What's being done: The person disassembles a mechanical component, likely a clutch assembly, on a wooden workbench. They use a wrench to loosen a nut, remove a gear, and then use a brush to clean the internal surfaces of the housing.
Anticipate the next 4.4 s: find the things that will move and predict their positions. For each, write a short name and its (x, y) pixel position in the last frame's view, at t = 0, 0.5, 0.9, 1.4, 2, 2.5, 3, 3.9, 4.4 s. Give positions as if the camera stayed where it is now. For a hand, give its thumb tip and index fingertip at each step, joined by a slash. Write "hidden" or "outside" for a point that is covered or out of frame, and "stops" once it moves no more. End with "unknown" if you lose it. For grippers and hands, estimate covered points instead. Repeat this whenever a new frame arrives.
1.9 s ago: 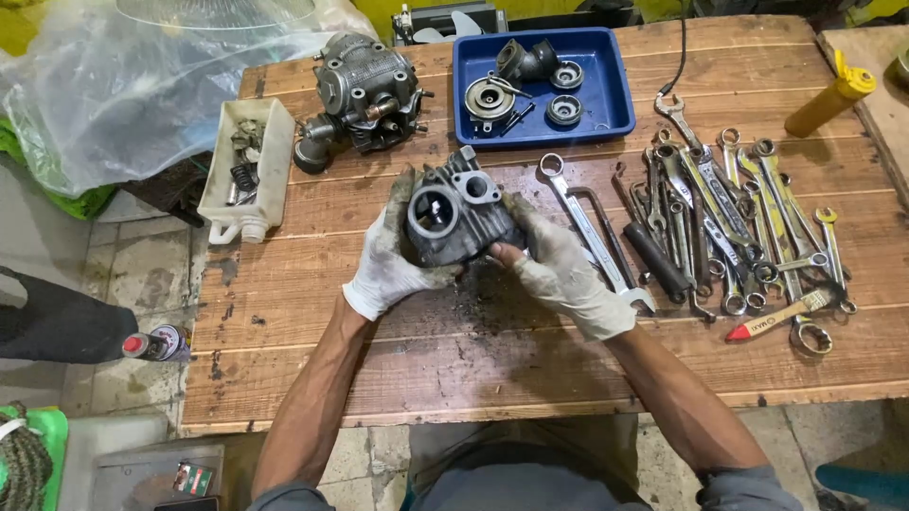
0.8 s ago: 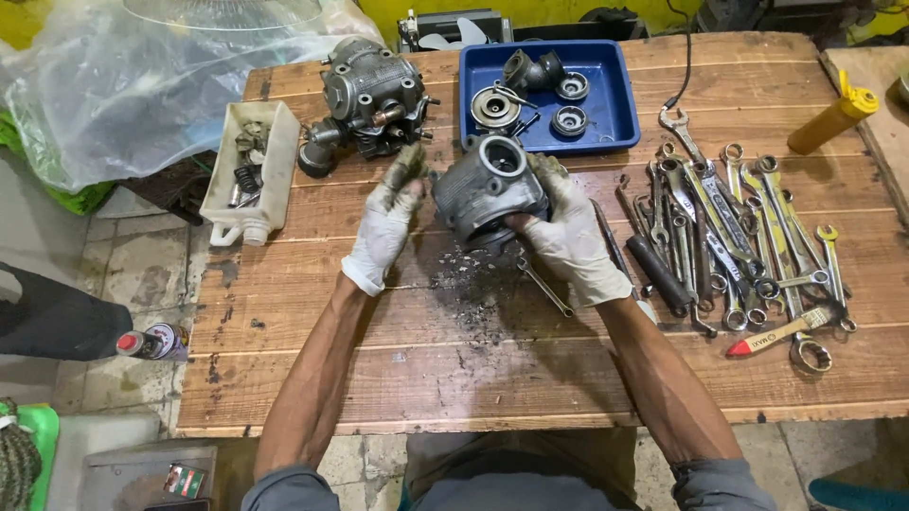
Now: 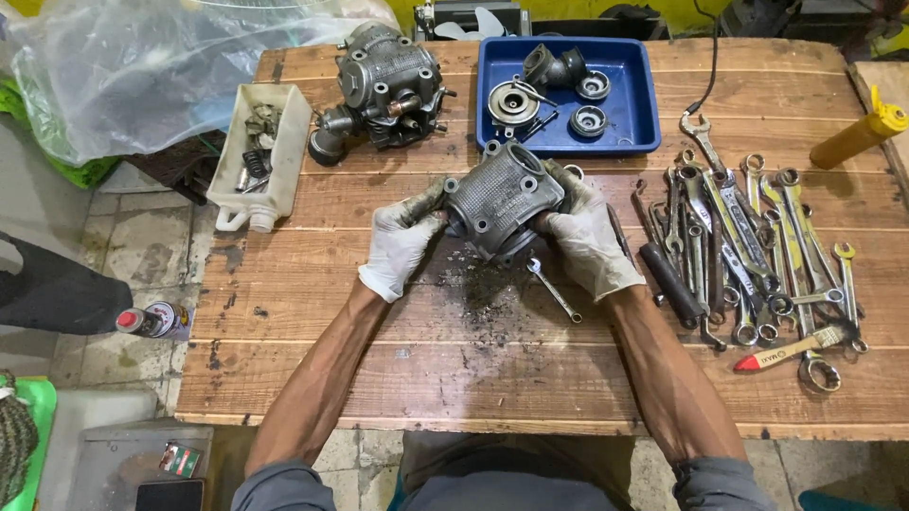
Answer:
grey cylinder head with cam gear: (501, 199) (502, 209) (506, 214) (510, 214) (505, 226) (506, 212) stops
left hand: (452, 212)/(444, 180) (457, 214)/(449, 184) (459, 208)/(451, 176) (506, 261)/(476, 176) (494, 216)/(477, 160) (494, 193)/(498, 150) (476, 174)/(486, 154) (494, 208)/(492, 156) (494, 206)/(490, 157)
right hand: (524, 221)/(530, 156) (519, 227)/(520, 167) (534, 230)/(530, 181) (527, 228)/(526, 186) (531, 231)/(542, 205) (558, 220)/(559, 168) (528, 227)/(532, 183) (527, 232)/(521, 189) (527, 237)/(521, 209)

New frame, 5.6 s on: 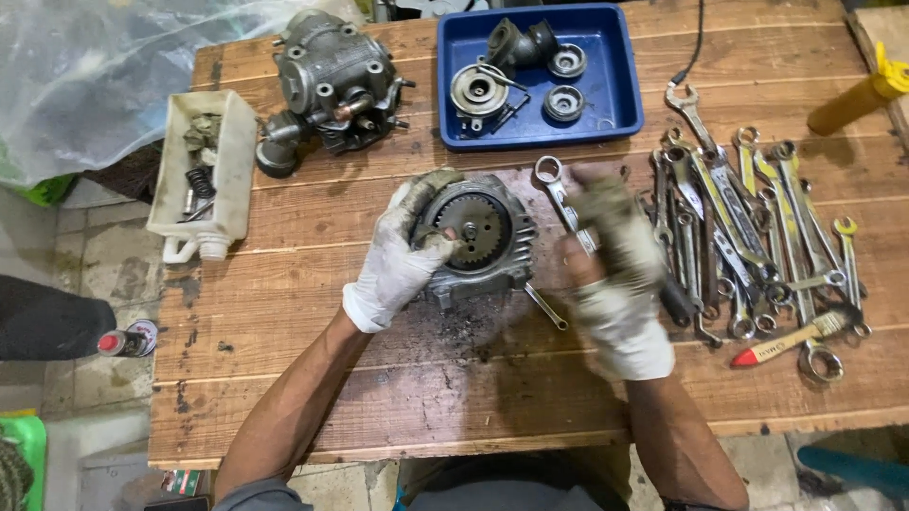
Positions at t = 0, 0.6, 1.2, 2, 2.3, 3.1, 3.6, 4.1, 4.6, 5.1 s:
dark steel open-end wrench: (662, 199) (662, 199) (662, 199) (662, 199) (662, 199) (661, 181) (663, 198) (549, 272) (534, 260) (534, 250)
right hand: (563, 236)/(558, 197) (584, 321)/(589, 305) (556, 331)/(558, 311) (675, 304)/(694, 288) (680, 273)/(690, 258) (658, 222)/(667, 223) (645, 225)/(656, 227) (570, 283)/(548, 276) (555, 262)/(536, 260) (543, 247)/(535, 237)

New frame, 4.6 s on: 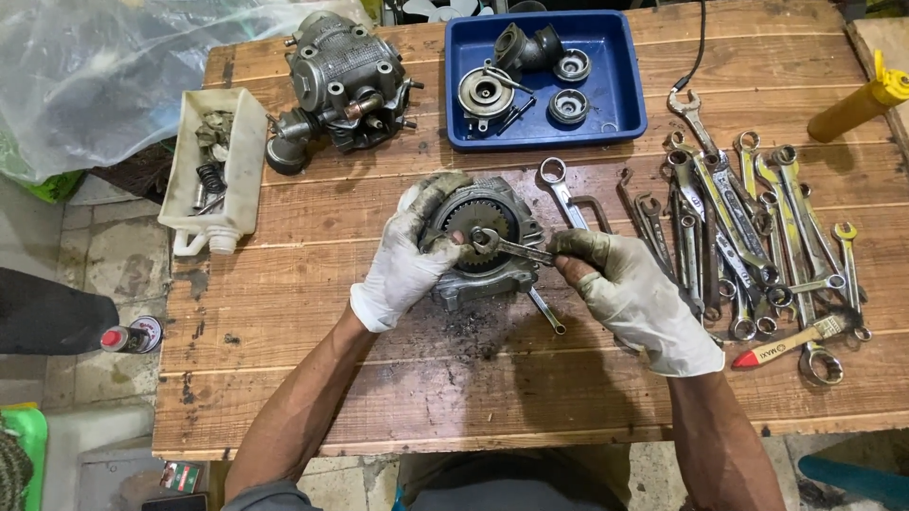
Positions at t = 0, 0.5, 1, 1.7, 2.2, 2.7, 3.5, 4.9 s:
dark steel open-end wrench: (540, 255) (540, 245) (617, 195) (566, 227) (555, 240) (593, 238) (533, 269) (511, 205)
right hand: (559, 259)/(541, 257) (548, 243)/(540, 234) (605, 230)/(601, 209) (555, 214)/(546, 207) (542, 225)/(543, 218) (568, 236)/(584, 196) (520, 267)/(517, 240) (522, 197)/(514, 199)

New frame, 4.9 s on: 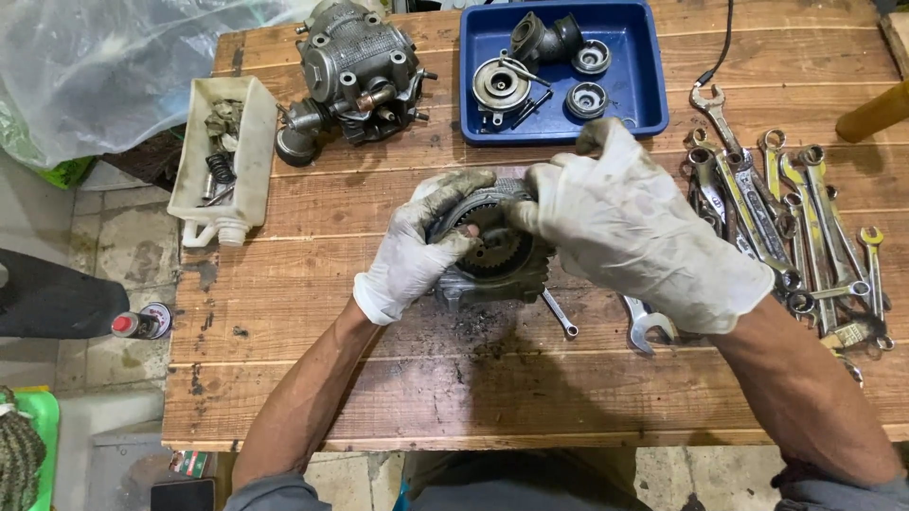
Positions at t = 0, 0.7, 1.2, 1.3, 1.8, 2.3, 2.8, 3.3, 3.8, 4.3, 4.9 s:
dark steel open-end wrench: (531, 203) (571, 267) (566, 276) (566, 276) hidden hidden hidden hidden hidden hidden hidden
left hand: (478, 231)/(485, 179) (489, 225)/(483, 172) (486, 215)/(481, 163) stops
right hand: (541, 194)/(532, 196) (584, 291)/(587, 257) (574, 291)/(576, 276) (572, 291)/(570, 278) (499, 241)/(507, 226) (504, 252)/(492, 219) (496, 250)/(494, 219) (494, 239)/(507, 219) (493, 237)/(498, 223) (494, 250)/(497, 229) (489, 243)/(503, 212)

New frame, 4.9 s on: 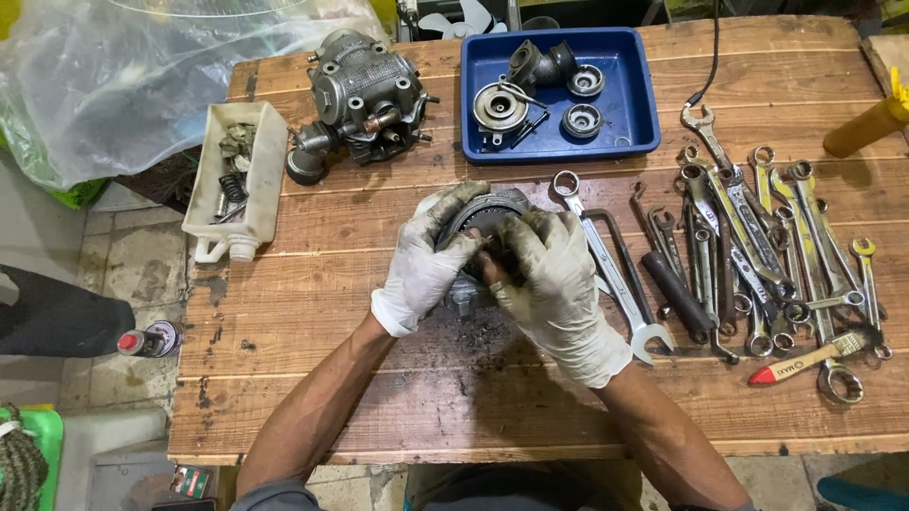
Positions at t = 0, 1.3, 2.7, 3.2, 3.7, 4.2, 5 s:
right hand: (488, 257)/(500, 226) (487, 258)/(498, 237) (492, 261)/(504, 237) (492, 274)/(501, 243) (489, 272)/(497, 244) (489, 269)/(501, 233) (492, 269)/(507, 232)

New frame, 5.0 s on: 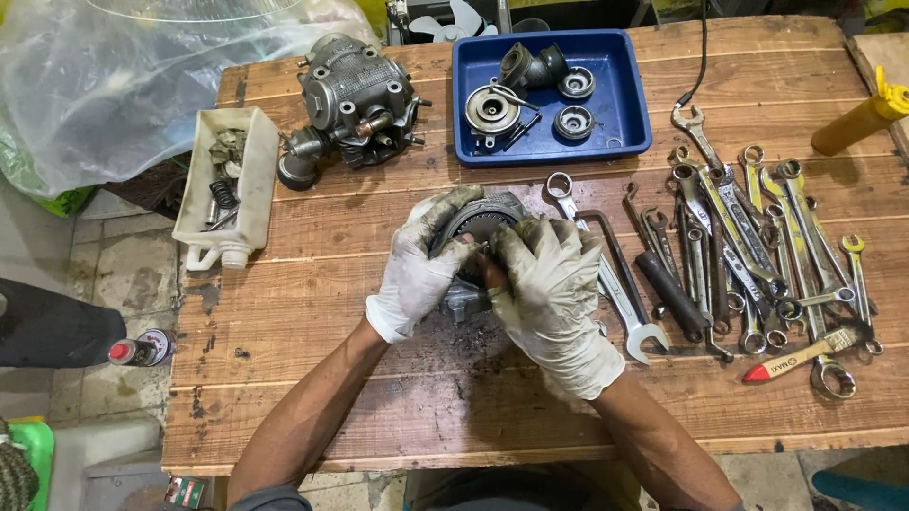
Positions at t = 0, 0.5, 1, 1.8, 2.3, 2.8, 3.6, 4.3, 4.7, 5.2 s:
right hand: (488, 272)/(502, 234) (484, 272)/(493, 234) (488, 292)/(491, 235) (469, 273)/(505, 237) (482, 272)/(486, 233) (485, 281)/(488, 235) (483, 265)/(493, 234) (487, 275)/(491, 238) (501, 295)/(481, 245) (481, 273)/(501, 227)

